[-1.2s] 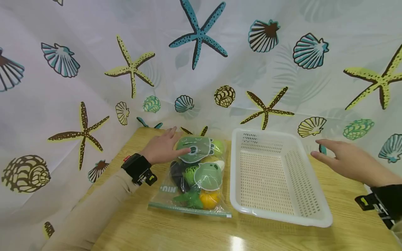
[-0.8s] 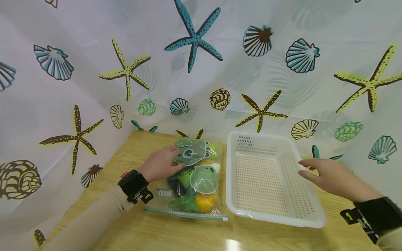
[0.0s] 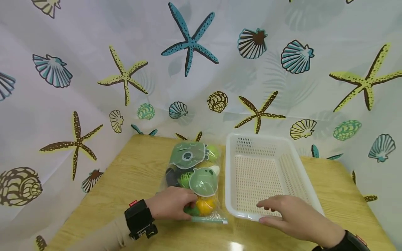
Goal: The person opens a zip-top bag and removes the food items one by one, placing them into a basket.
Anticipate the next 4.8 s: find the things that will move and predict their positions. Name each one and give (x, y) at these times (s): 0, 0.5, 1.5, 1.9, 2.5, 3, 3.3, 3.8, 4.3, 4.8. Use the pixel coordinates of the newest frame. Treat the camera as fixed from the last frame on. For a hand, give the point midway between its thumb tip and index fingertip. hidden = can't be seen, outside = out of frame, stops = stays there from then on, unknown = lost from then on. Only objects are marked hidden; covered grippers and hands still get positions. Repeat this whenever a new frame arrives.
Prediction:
clear zip-top bag: (192, 181) (193, 181) (192, 178) (194, 171) (197, 168) (199, 170) (196, 169) (200, 173) (206, 164) (207, 170)
white plastic basket: (268, 180) (270, 181) (282, 179) stops
yellow toy pumpkin: (205, 205) (205, 205) (208, 202) (211, 192) (209, 174) (214, 172) (219, 174) (214, 173) (227, 166) (230, 169)
green toy cabbage: (187, 181) (187, 181) (189, 179) (190, 174) (189, 173) (195, 183) (195, 184) (197, 186) (204, 174) (209, 181)
left hand: (193, 210) (195, 213) (200, 207) (201, 195) (193, 159) (209, 150) (226, 156) (210, 158) (171, 153) (172, 161)
right hand: (257, 209) (258, 216) (268, 214) (243, 203) (228, 176) (228, 162) (226, 163) (226, 162) (248, 148) (248, 150)

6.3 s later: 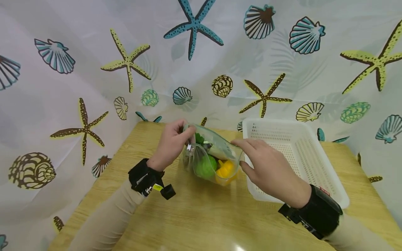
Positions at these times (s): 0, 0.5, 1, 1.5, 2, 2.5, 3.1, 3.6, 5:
clear zip-top bag: (212, 155) (207, 148) (204, 149) (198, 158) (204, 163) (204, 162) (208, 161) (209, 158) (208, 168)
yellow toy pumpkin: (225, 172) (227, 163) (221, 166) (200, 184) (218, 180) (221, 175) (221, 175) (225, 173) (220, 190)
green toy cabbage: (206, 167) (203, 165) (201, 167) (190, 168) (199, 176) (201, 174) (202, 173) stops
dark purple eggplant: hidden (200, 139) (198, 142) (198, 149) (198, 156) (199, 156) (199, 153) (200, 149) hidden
white radish with green leaves: (217, 151) hidden hidden hidden (212, 159) (213, 155) (214, 154) (215, 152) hidden
left hand: (193, 132) (186, 111) (185, 117) (189, 124) (188, 144) (190, 165) (195, 165) (195, 164) (197, 169)
right hand: (236, 151) (237, 128) (234, 132) (216, 174) (221, 161) (219, 155) (217, 153) (218, 154) (220, 170)

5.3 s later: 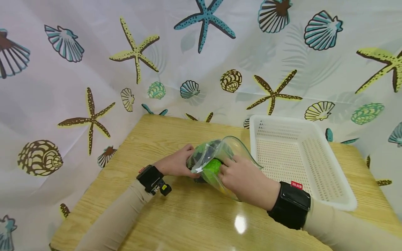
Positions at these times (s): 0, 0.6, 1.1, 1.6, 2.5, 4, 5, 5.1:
yellow toy pumpkin: (228, 186) (228, 186) (226, 183) (249, 156) (273, 138) (270, 143) stops
green toy cabbage: (212, 169) (212, 169) (212, 169) (212, 169) (212, 169) (212, 169) (221, 183) (220, 183)
right hand: (227, 175) (231, 178) (227, 179) (252, 155) (275, 139) (254, 149) (224, 175) (224, 175)

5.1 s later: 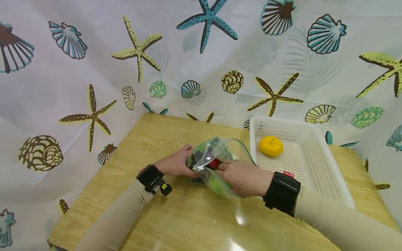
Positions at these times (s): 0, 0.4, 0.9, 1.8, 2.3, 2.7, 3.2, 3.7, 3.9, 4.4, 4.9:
green toy cabbage: (219, 183) (220, 183) (225, 176) (284, 145) (298, 148) (295, 152) (294, 150) stops
right hand: (222, 176) (224, 174) (224, 176) (280, 144) (293, 147) (292, 150) (291, 143) (266, 144) (253, 150) (223, 160) (220, 155)

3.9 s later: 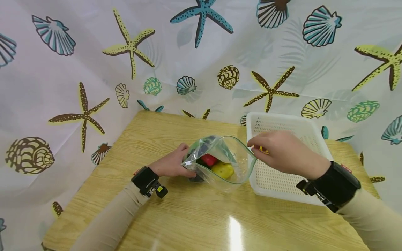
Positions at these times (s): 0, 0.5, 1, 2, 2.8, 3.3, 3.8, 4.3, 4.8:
clear zip-top bag: (219, 162) (211, 161) (209, 160) (212, 161) (215, 162) stops
dark purple eggplant: hidden hidden hidden (214, 152) (247, 146) (290, 131) (277, 156) (277, 165) (271, 155)
right hand: (250, 148) (219, 159) (216, 153) (221, 151) (263, 138) (305, 119) (290, 143) (290, 158) (273, 150)

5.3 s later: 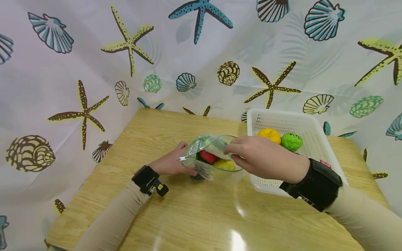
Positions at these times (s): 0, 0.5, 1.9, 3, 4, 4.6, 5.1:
white radish with green leaves: (217, 149) (212, 147) (213, 151) (221, 147) (297, 135) (282, 160) (279, 171)
right hand: (229, 155) (215, 153) (213, 153) (230, 151) (300, 129) (288, 154) (289, 159)

